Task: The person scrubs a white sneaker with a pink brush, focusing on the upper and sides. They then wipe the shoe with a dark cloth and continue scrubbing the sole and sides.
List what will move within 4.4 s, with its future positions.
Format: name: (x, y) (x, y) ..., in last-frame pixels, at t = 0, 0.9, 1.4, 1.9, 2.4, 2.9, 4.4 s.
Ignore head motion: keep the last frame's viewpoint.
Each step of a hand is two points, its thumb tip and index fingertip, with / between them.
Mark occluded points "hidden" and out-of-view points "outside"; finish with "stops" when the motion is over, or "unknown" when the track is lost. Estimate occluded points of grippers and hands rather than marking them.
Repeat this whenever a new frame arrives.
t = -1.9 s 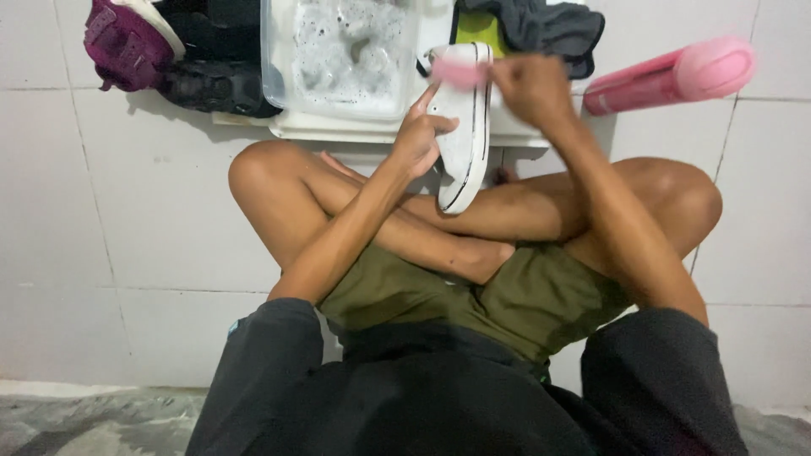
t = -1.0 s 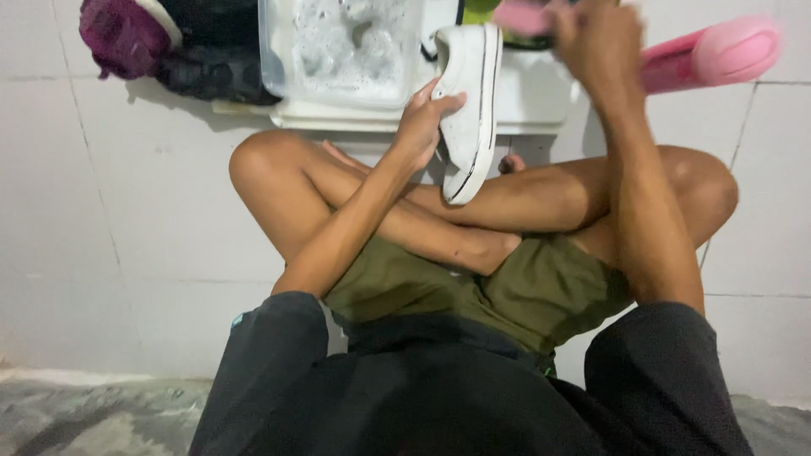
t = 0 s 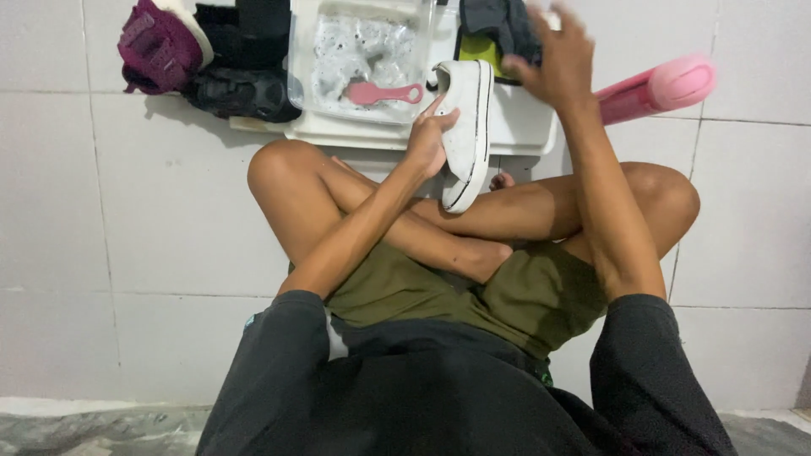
white sneaker: (466, 134) (468, 134) (462, 149) (473, 144) (471, 143) (463, 137) (444, 122)
dark grey and lime cloth: (497, 34) (477, 163) (468, 99) (530, 170) (561, 106) (562, 96) (470, 137)
left hand: (457, 111)/(447, 90) (425, 99)/(465, 91) (411, 91)/(463, 90) (452, 113)/(470, 96) (465, 129)/(467, 117) (466, 122)/(458, 106) (451, 175)/(433, 144)
right hand: (511, 54)/(528, 9) (444, 174)/(449, 181) (443, 105)/(461, 92) (504, 171)/(494, 144) (556, 75)/(553, 79) (571, 62)/(592, 54) (444, 112)/(438, 93)

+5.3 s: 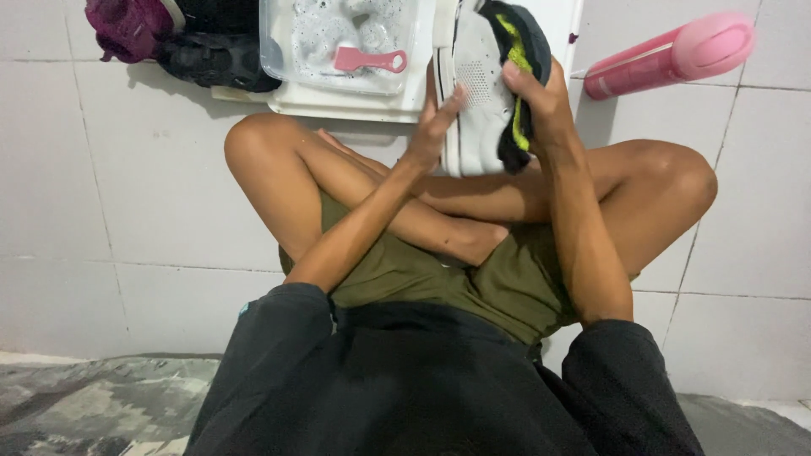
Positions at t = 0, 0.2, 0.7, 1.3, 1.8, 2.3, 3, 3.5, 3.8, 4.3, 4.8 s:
white sneaker: (473, 86) (473, 83) (478, 81) (492, 99) (460, 119) (456, 91) (466, 104) (438, 75) (331, 42) (352, 43) (397, 44)
pink scrub brush: (369, 60) (369, 60) (369, 60) (369, 60) (369, 60) (369, 60) (369, 60) (369, 60) (369, 60) (415, 55) (463, 50)
dark grey and lime cloth: (522, 76) (520, 90) (538, 121) (563, 89) (541, 118) (455, 190) (578, 28) (517, 23) stops
left hand: (466, 94)/(459, 75) (470, 88)/(441, 31) (478, 92)/(447, 22) (485, 113)/(476, 47) (458, 120)/(466, 60) (415, 75)/(431, 63) (429, 81)/(487, 76) (429, 101)/(436, 73) (262, 33)/outside (316, 41)/(333, 22) (390, 65)/(381, 21)
right hand: (502, 72)/(498, 46) (476, 117)/(497, 52) (475, 103)/(481, 82) (547, 77)/(531, 68) (534, 122)/(551, 123) (456, 217)/(424, 200) outside (535, 49)/(524, 38) (430, 46)/(422, 38) (428, 37)/(437, 39) (479, 57)/(482, 48)

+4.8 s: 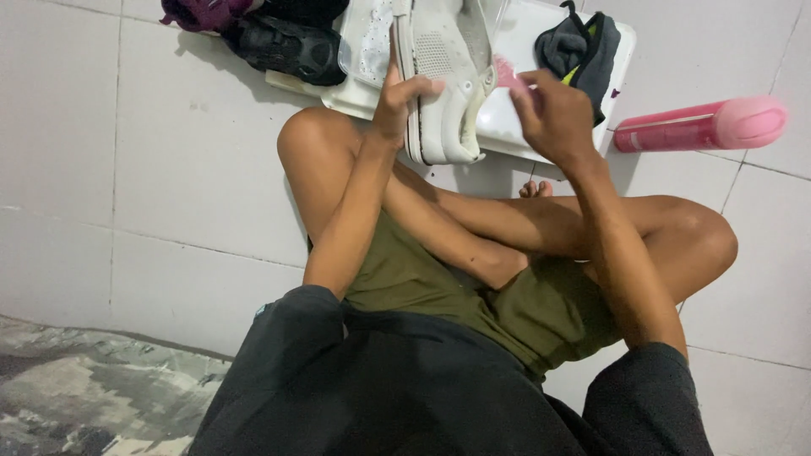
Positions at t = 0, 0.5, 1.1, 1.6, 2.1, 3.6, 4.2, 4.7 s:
white sneaker: (442, 63) (484, 113) (485, 136) (493, 142) (495, 139) (477, 126) (473, 126) (477, 113)
pink scrub brush: (514, 80) (559, 88) (500, 143) (543, 105) hidden (477, 174) (504, 138) (463, 196)
left hand: (433, 81)/(430, 40) (462, 89)/(484, 59) (480, 107)/(508, 89) (484, 105)/(514, 105) (489, 102)/(526, 112) (466, 96)/(507, 109) (459, 88)/(505, 105) (460, 85)/(500, 106)
right hand: (515, 90)/(518, 83) (568, 97)/(556, 104) (515, 106)/(535, 129) (549, 76)/(569, 109) unknown

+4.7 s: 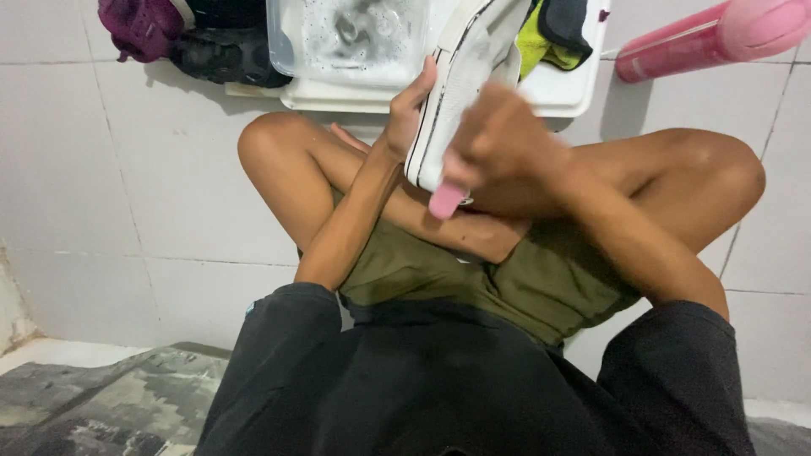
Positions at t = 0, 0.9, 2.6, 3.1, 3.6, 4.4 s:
white sneaker: (459, 89) (459, 92) (464, 95) (470, 113) (469, 110) (473, 102)
pink scrub brush: (452, 191) (451, 174) (437, 189) (491, 90) (502, 82) (521, 68)
left hand: (433, 61)/(484, 74) (445, 65)/(480, 91) (449, 67)/(487, 85) (455, 67)/(490, 92) (452, 66)/(505, 72) (447, 59)/(501, 55)
right hand: (459, 128)/(492, 141) (451, 127)/(492, 125) (459, 119)/(477, 135) (481, 77)/(518, 87) unknown

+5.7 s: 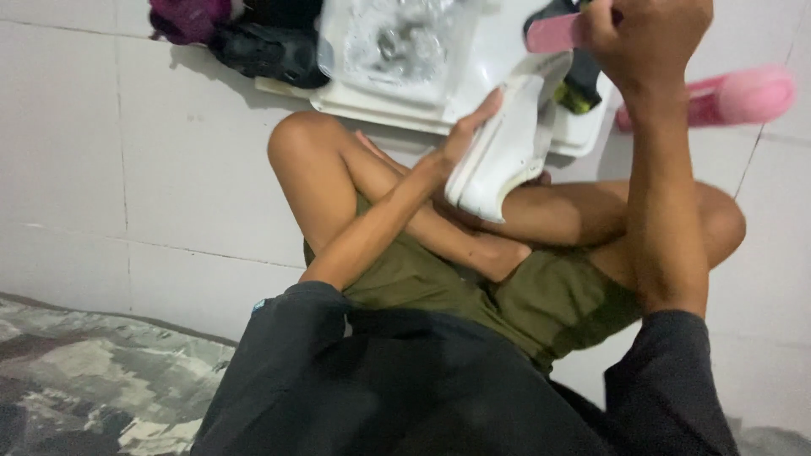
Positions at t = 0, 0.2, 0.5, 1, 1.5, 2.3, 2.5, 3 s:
white sneaker: (507, 133) (517, 127) (506, 128) (509, 127) (486, 128) (498, 142) stops
pink scrub brush: (568, 32) (490, 3) (391, 34) (546, 31) (492, 140) (569, 52) (499, 118) hidden
left hand: (499, 91)/(523, 93) (507, 95)/(506, 84) (513, 112)/(493, 74) (494, 79)/(519, 78) (473, 73)/(545, 87) (475, 88)/(528, 104) (473, 88)/(534, 110) (472, 93)/(522, 103)
right hand: (601, 9)/(619, 39) outside/(516, 4) (400, 19)/(414, 16) (546, 31)/(560, 38) (499, 110)/(536, 106) (581, 33)/(618, 75) (508, 97)/(565, 110) unknown

